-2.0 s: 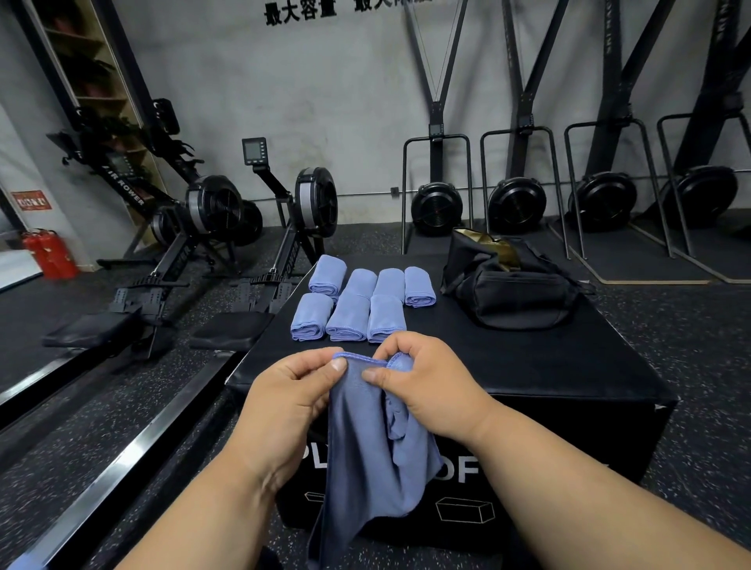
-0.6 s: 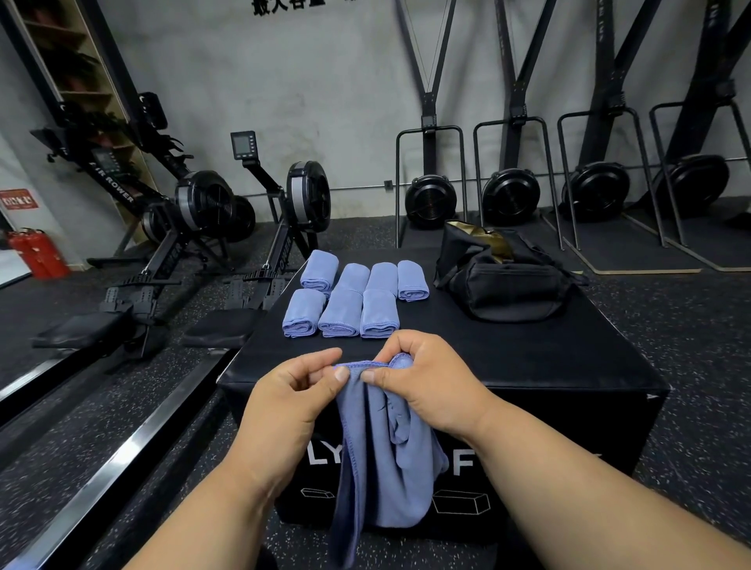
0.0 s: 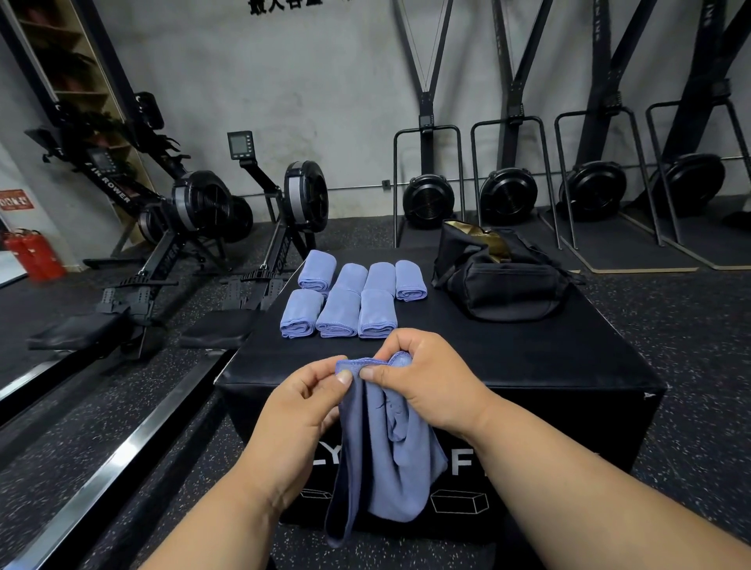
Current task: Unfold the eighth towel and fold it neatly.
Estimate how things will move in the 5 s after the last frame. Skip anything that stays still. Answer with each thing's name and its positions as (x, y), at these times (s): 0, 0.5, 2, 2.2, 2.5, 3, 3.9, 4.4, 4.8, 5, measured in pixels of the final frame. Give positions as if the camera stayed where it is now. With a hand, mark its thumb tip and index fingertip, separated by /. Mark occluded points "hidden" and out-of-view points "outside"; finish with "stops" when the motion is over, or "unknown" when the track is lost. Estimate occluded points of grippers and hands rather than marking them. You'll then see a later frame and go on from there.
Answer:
light blue microfiber towel: (385, 444) (367, 435) (371, 462) (366, 457) (375, 465) (374, 459) (360, 413) (395, 438) (344, 429) (356, 414)
left hand: (345, 376)/(353, 364) (324, 356)/(338, 359) (345, 371)/(351, 370) (343, 371)/(348, 370) (344, 367)/(349, 367) (350, 375)/(362, 369) (289, 353)/(304, 367) (337, 379)/(353, 380) (321, 378)/(335, 370) (319, 381)/(331, 369)
right hand: (360, 370)/(379, 370) (371, 369)/(375, 362) (365, 379)/(355, 364) (362, 382)/(347, 358) (355, 378)/(353, 377) (358, 373)/(366, 362) (386, 348)/(386, 355) (385, 323)/(390, 333) (378, 365)/(391, 324) (385, 350)/(399, 302)

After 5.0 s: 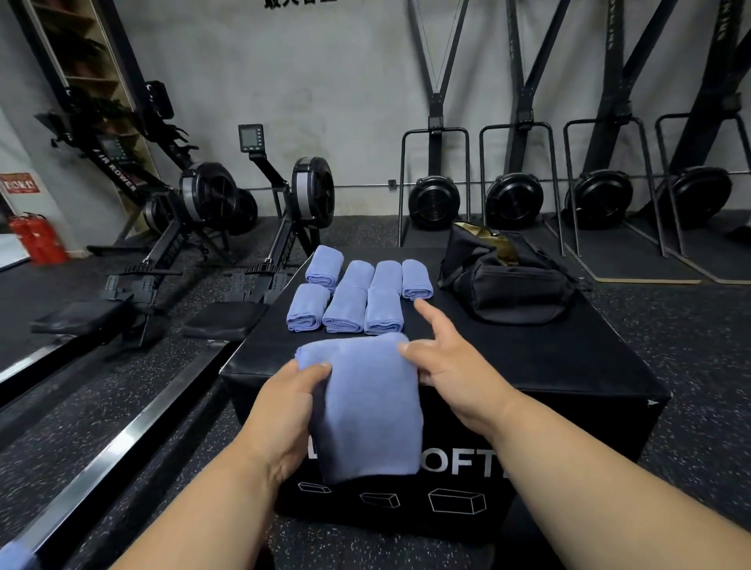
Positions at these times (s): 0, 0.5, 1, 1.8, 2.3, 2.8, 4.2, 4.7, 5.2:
light blue microfiber towel: (366, 407) (375, 429) (441, 248) (438, 334) (439, 338) (439, 340) stops
left hand: (331, 373)/(343, 361) (341, 386)/(351, 386) (411, 228)/(416, 218) (417, 342)/(404, 357) (416, 359)/(400, 367) (405, 356)/(397, 376) (413, 354)/(413, 348) (414, 348)/(411, 340) (413, 371)/(419, 352)
right hand: (398, 345)/(412, 299) (406, 373)/(395, 348) (479, 223)/(471, 203) (460, 350)/(476, 366) (469, 359)/(485, 374) (475, 363)/(487, 379) (473, 351)/(489, 373) (470, 345)/(480, 352) (463, 376)/(459, 346)

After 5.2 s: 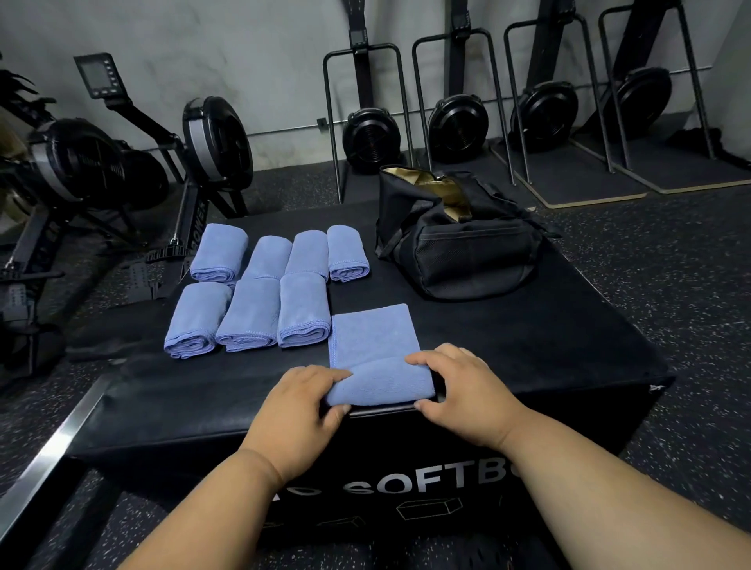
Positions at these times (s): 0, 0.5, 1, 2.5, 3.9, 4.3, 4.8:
light blue microfiber towel: (378, 358) (379, 367) (378, 370) (382, 407) (374, 348) stops
left hand: (345, 405)/(351, 374) (344, 393)/(347, 391) (343, 375)/(343, 382) (358, 410)/(343, 379) (335, 264)/(313, 256) (348, 445)/(351, 390) (342, 416)/(348, 413)
right hand: (415, 399)/(406, 355) (417, 369)/(426, 377) (414, 354)/(436, 380) (404, 413)/(410, 364) (393, 249)/(405, 222) (426, 401)/(396, 387) (425, 396)/(424, 393)

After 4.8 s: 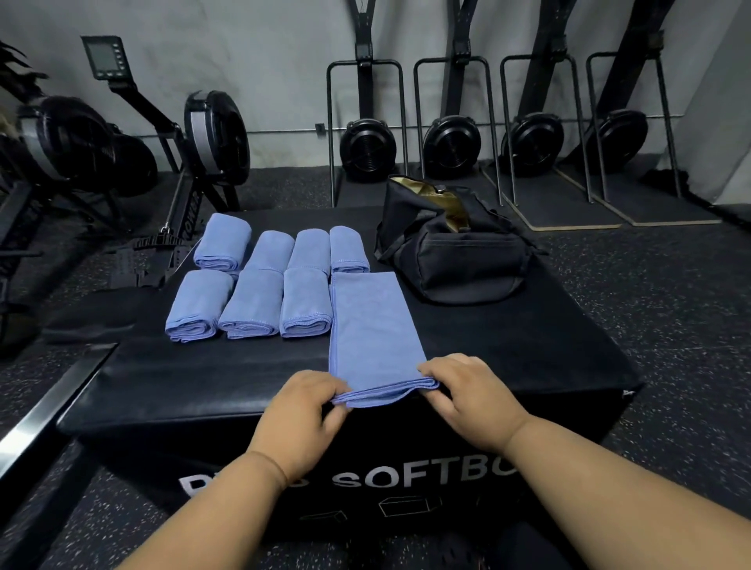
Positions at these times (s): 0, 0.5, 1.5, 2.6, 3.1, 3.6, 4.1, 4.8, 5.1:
light blue microfiber towel: (375, 338) (377, 341) (377, 336) (378, 360) (382, 376) (377, 371) (378, 377) (359, 283) (359, 301)
left hand: (346, 403)/(351, 400) (349, 371)/(346, 373) (353, 382)/(363, 375) (362, 428)/(365, 380) (348, 386)/(350, 369) (347, 348)/(330, 333) (357, 363)/(333, 381) (346, 291)/(337, 311) (348, 303)/(351, 324)
right hand: (424, 389)/(423, 386) (418, 369)/(432, 373) (409, 397)/(399, 360) (412, 378)/(415, 361) (422, 383)/(437, 388) (410, 339)/(423, 352) (402, 342)/(423, 361) (406, 304)/(424, 276) (393, 333)/(398, 305)

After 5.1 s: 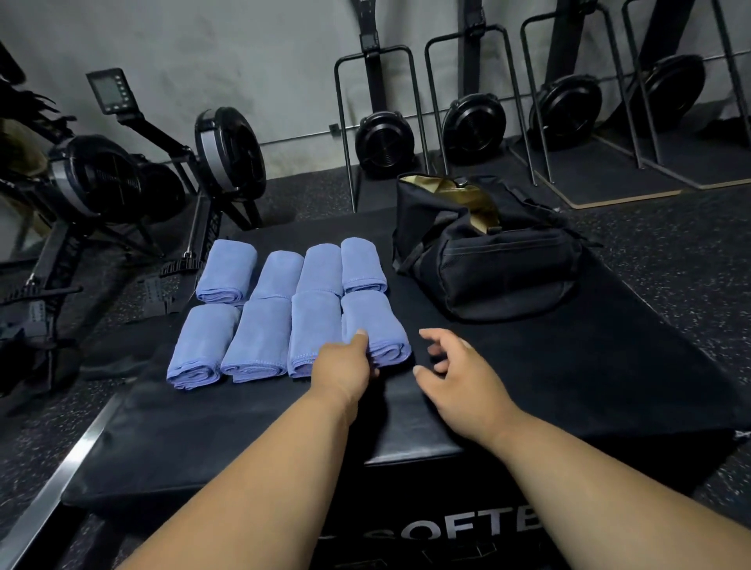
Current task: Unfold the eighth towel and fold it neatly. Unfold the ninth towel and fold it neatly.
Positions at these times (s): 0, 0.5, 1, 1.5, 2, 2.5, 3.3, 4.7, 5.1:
light blue microfiber towel: (375, 326) (376, 322) (361, 331) stops
left hand: (361, 332)/(367, 356) (373, 350)/(361, 331) (377, 398)/(356, 346) (165, 542)/(148, 494) outside outside outside outside outside
right hand: (415, 369)/(419, 332) (410, 380)/(408, 339) (395, 402)/(393, 358) (273, 492)/(270, 439) outside outside outside (202, 545)/(185, 510) outside/(281, 441)

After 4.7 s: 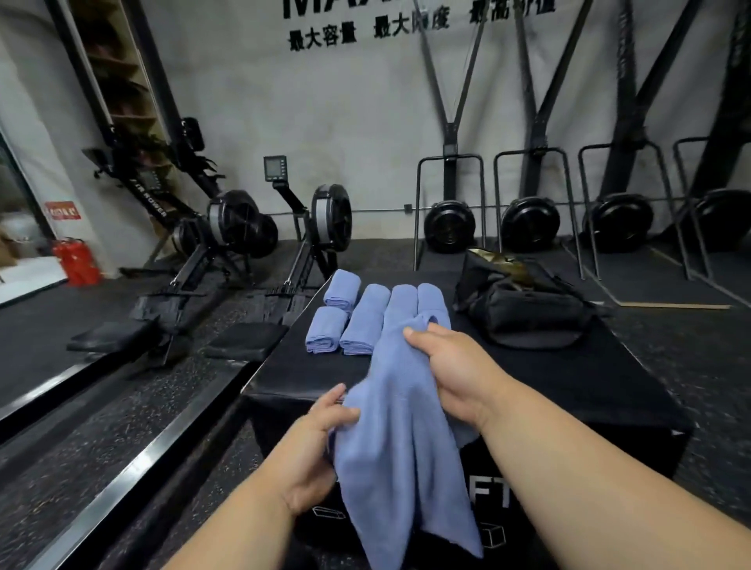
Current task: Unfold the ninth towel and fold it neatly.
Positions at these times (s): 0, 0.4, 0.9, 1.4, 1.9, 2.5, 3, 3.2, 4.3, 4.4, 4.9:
light blue microfiber towel: (401, 441) (369, 470) (357, 439) (369, 466) (379, 419) (389, 331) (388, 346) (390, 340) (392, 347) stops
left hand: (367, 415)/(363, 384) (320, 385)/(317, 351) (297, 385)/(296, 355) (319, 430)/(303, 394) (320, 396)/(286, 397) (356, 282)/(341, 288) (334, 392)/(323, 402) (331, 370)/(325, 390) (348, 399)/(354, 409) (346, 400)/(352, 406) (340, 405)/(348, 413)
right hand: (405, 337)/(392, 335) (423, 360)/(423, 325) (423, 331)/(419, 302) (434, 350)/(429, 333) (464, 335)/(460, 321) (436, 298)/(442, 284) (438, 393)/(450, 398) (452, 369)/(461, 374) (453, 377)/(465, 378) (455, 380)/(464, 382) (473, 386)/(475, 397)

